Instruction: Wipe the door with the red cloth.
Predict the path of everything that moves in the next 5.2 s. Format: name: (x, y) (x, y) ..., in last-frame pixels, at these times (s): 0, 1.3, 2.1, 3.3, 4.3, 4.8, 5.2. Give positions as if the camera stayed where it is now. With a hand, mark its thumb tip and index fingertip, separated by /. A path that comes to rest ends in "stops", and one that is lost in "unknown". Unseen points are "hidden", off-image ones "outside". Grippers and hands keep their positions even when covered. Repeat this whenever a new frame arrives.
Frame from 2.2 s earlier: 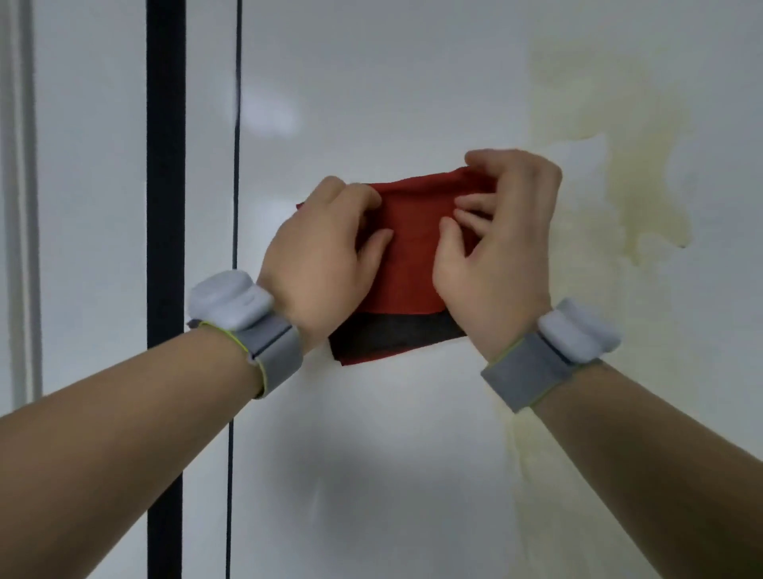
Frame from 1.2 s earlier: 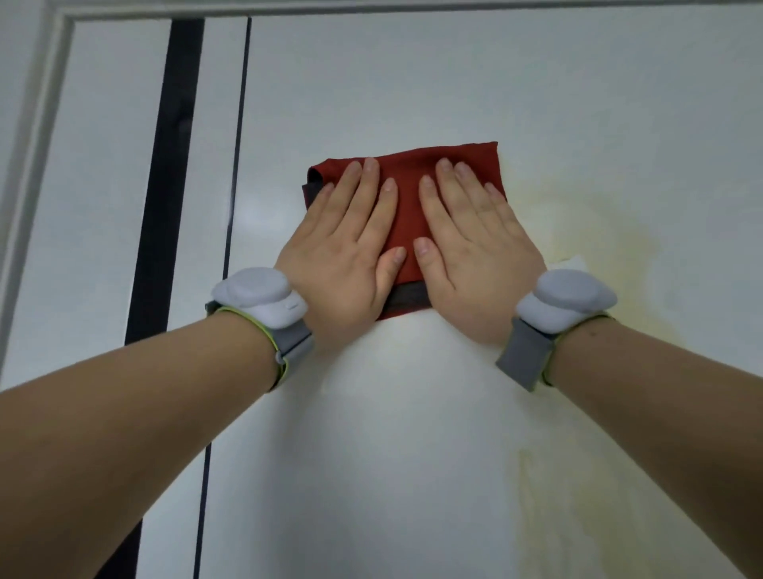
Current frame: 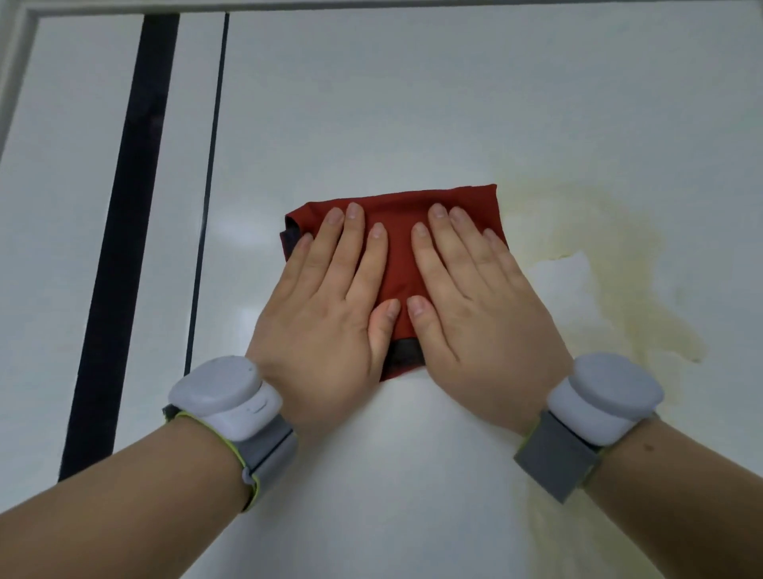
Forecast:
red cloth: (399, 277) (401, 396) (398, 399) outside outside outside outside
left hand: (390, 293)/(370, 224) (390, 419)/(375, 337) (387, 427)/(369, 345) outside outside outside outside
right hand: (421, 294)/(428, 227) (425, 419)/(428, 340) (423, 425)/(427, 347) outside outside outside outside

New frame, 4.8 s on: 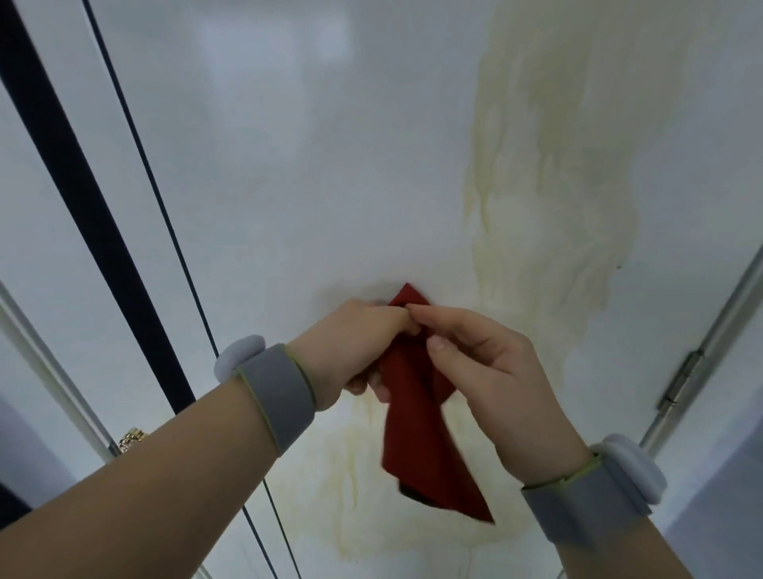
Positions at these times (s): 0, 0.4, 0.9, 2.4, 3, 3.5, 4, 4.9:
red cloth: (417, 406) (466, 334) (543, 175) outside outside outside outside outside
left hand: (411, 329)/(409, 348) (441, 249)/(447, 277) (466, 63)/(506, 107) outside outside outside outside outside
right hand: (435, 343)/(413, 318) (473, 318)/(500, 310) (598, 165)/(605, 145) outside unknown

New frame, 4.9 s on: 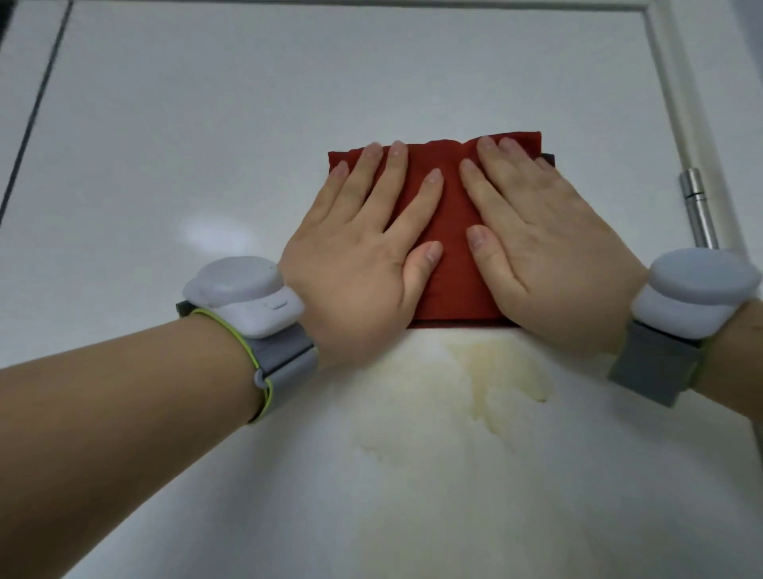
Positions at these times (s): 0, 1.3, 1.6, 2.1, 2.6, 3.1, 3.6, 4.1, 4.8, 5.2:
red cloth: (447, 229) (428, 243) (428, 273) (442, 366) (478, 417) (547, 344) (598, 455) (540, 418) (454, 478) outside
left hand: (438, 236)/(432, 167) (411, 264)/(407, 189) (411, 294)/(404, 214) (428, 400)/(418, 307) (464, 448)/(453, 347) (537, 371)/(528, 282) (580, 485)/(583, 384) (521, 439)/(530, 344) (429, 520)/(419, 417) outside/(416, 535)
right hand: (477, 226)/(473, 162) (453, 246)/(453, 177) (457, 273)/(458, 202) (477, 370)/(468, 288) (511, 422)/(497, 333) (579, 356)/(585, 279) (631, 473)/(632, 387) (566, 431)/(571, 341) (482, 493)/(486, 399) outside/(490, 509)

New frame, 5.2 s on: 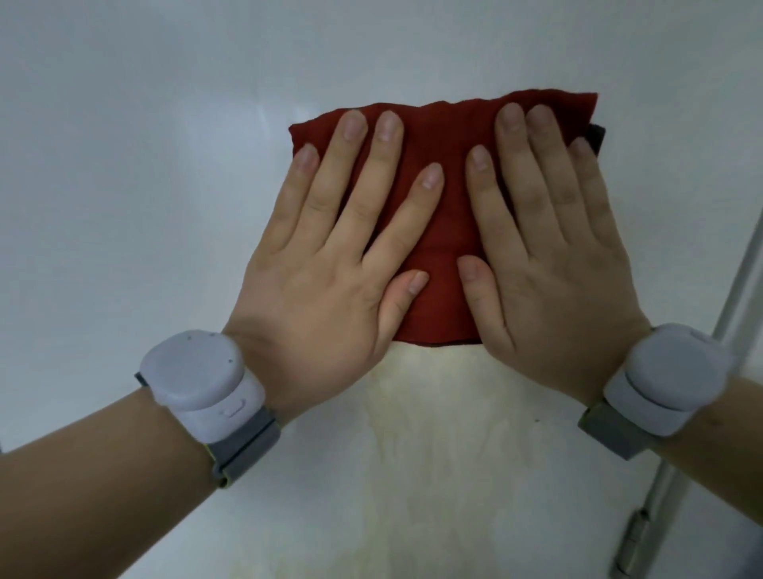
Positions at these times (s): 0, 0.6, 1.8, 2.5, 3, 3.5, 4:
red cloth: (448, 218) (444, 304) (450, 396) (491, 411) (524, 399) (507, 459) (382, 448)
left hand: (416, 257)/(416, 162) (409, 323)/(425, 239) (416, 427)/(420, 364) (452, 428)/(478, 365) (481, 422)/(505, 358) (461, 481)/(488, 427) (344, 473)/(362, 411)
right hand: (473, 237)/(495, 144) (461, 315)/(484, 232) (475, 412)/(490, 345) (505, 431)/(535, 368) (535, 425)/(576, 366) (508, 482)/(551, 435) (395, 469)/(421, 406)

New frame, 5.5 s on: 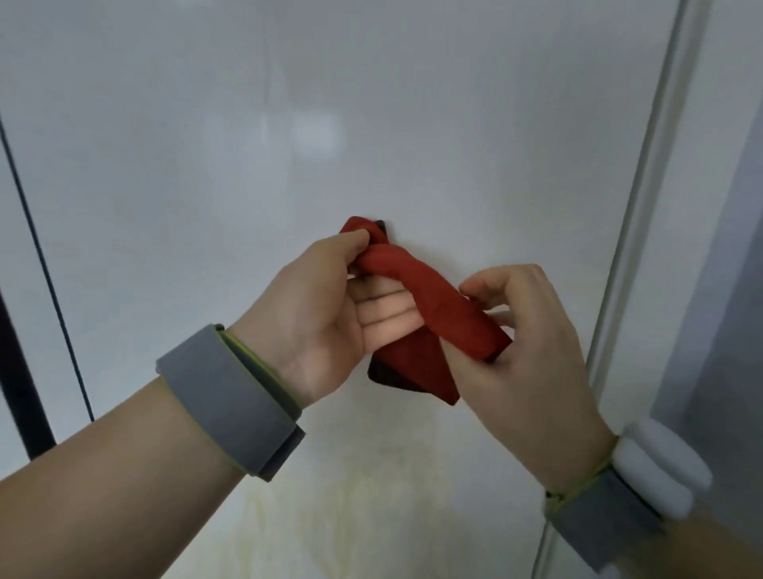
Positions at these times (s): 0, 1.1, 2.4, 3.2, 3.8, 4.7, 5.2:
red cloth: (423, 310) (440, 93) (463, 6) (471, 1) outside outside outside
left hand: (373, 237)/(402, 262) (420, 16)/(404, 48) (458, 65)/outside (463, 48)/outside outside outside outside
right hand: (433, 319)/(458, 295) (503, 29)/(498, 21) (500, 0)/outside outside outside outside outside

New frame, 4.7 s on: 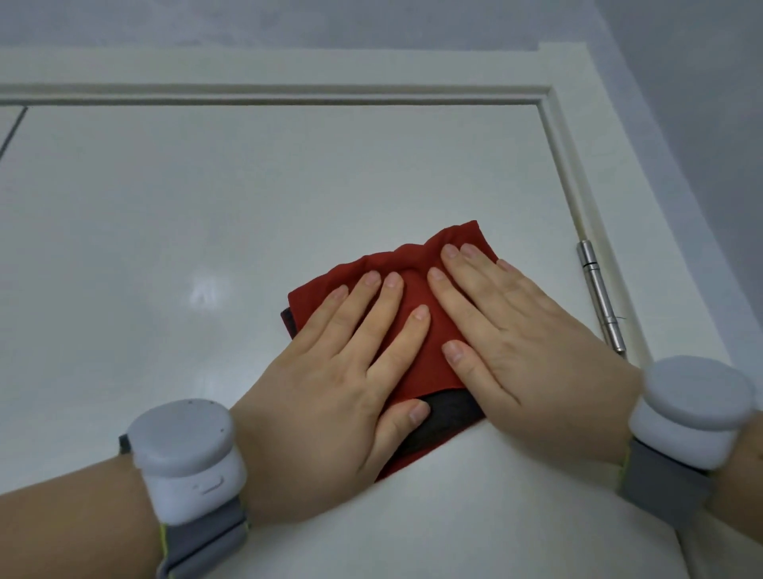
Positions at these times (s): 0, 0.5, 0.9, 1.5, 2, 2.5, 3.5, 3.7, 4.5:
red cloth: (423, 346) (404, 295) (406, 368) (424, 502) outside outside outside (340, 527) (223, 441)
left hand: (419, 394)/(412, 308) (409, 343)/(398, 268) (413, 422)/(402, 321) outside/(415, 469) outside outside outside outside/(329, 483) (207, 518)/(210, 406)
right hand: (454, 342)/(438, 274) (433, 298)/(429, 232) (441, 351)/(437, 285) (468, 514)/(469, 424) outside outside outside/(444, 548) (370, 538)/(380, 430) (255, 448)/(267, 359)

